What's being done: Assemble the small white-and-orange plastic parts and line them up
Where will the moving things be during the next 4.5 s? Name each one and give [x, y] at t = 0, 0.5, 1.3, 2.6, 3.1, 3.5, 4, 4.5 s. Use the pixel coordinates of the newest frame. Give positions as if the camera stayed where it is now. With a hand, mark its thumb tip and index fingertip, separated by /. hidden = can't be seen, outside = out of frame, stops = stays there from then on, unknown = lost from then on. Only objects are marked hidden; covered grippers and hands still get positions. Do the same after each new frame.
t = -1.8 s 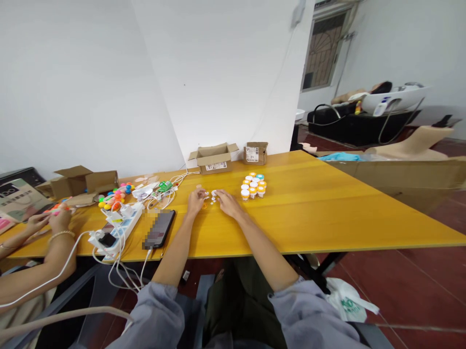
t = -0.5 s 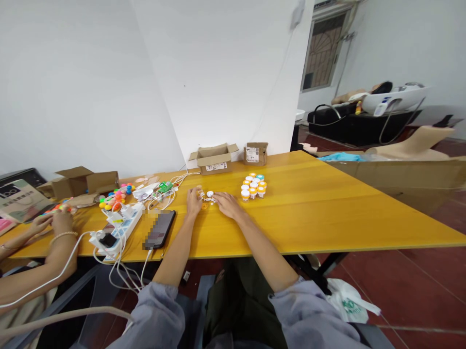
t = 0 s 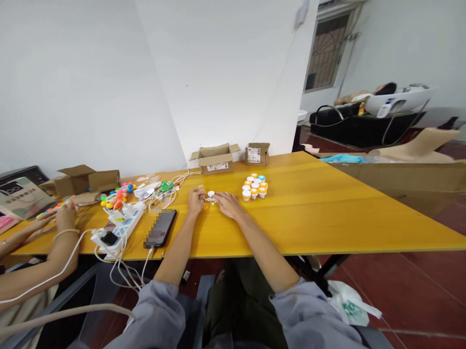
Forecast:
white round plastic cap: [211, 194] [211, 194] [211, 194] hidden [206, 185] [205, 186] stops
small white and orange plastic bits: [209, 200] [209, 200] [210, 199] hidden [206, 191] [203, 191] [198, 192] [198, 192]
left hand: [201, 197]/[205, 195] [202, 196]/[206, 194] [217, 199]/[215, 188] [211, 187]/[208, 187] [208, 185]/[208, 189] [210, 190]/[211, 185] [212, 196]/[217, 194] [219, 200]/[223, 199]
right hand: [216, 201]/[209, 200] [216, 201]/[209, 200] [221, 194]/[217, 194] [221, 202]/[219, 202] [222, 198]/[218, 201] [218, 204]/[214, 203] [243, 198]/[239, 196] [230, 205]/[228, 202]

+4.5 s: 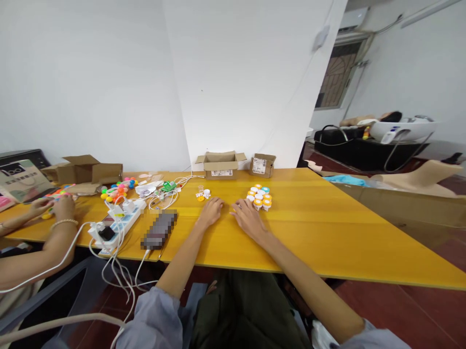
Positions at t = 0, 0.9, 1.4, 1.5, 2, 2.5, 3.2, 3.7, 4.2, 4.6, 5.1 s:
orange and white plastic base: [242, 199] [227, 203] [228, 206] stops
left hand: [219, 205]/[224, 205] [225, 202]/[225, 201] [226, 201]/[223, 207] [228, 203]/[226, 202] [228, 203]/[226, 202] [229, 204]/[227, 204] [226, 202]/[222, 208] stops
right hand: [231, 212]/[228, 209] [220, 206]/[223, 205] [223, 211]/[222, 206] stops

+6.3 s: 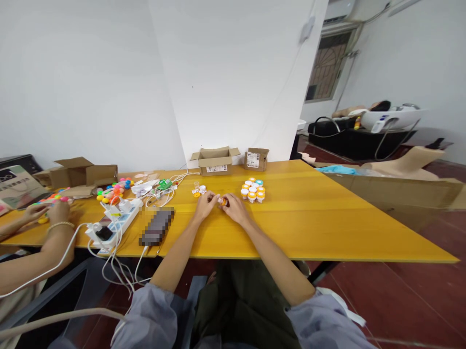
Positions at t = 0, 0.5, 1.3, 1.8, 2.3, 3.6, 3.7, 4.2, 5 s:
small clear plastic cup: [217, 199] [215, 195] [215, 197] [216, 199] [215, 199] [217, 195] [217, 194] [217, 188] [217, 188]

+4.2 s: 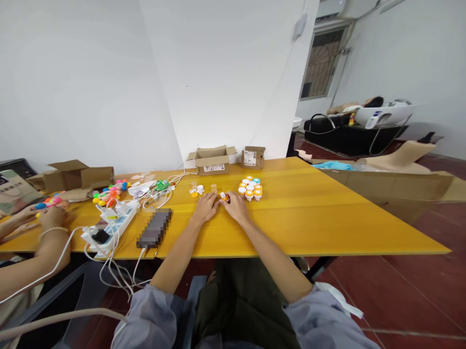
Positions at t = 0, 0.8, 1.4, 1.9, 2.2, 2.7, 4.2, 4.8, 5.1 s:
orange and white plastic base: [225, 197] [221, 199] [220, 199] [220, 200] [220, 199] [217, 195] [215, 197] [219, 200] [219, 200]
left hand: [218, 202]/[220, 196] [219, 197]/[219, 196] [220, 197]/[219, 198] [220, 197]/[219, 199] [219, 197]/[219, 199] [214, 191]/[212, 198] [217, 195]/[213, 196] [220, 199]/[215, 199] [220, 199]/[216, 199]
right hand: [220, 201]/[220, 197] [218, 203]/[215, 198] [216, 203]/[214, 198] [216, 204]/[214, 199] [216, 204]/[214, 198] [212, 206]/[213, 199] [209, 201]/[211, 199] [216, 202]/[212, 200] [215, 203]/[212, 200]

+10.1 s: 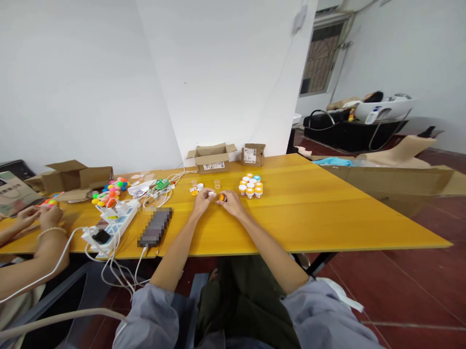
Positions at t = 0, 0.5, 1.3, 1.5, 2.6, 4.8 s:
right hand: [216, 202]/[215, 199] [219, 202]/[216, 197] [217, 198]/[215, 197] [217, 195]/[214, 196] [218, 191]/[219, 199] unknown

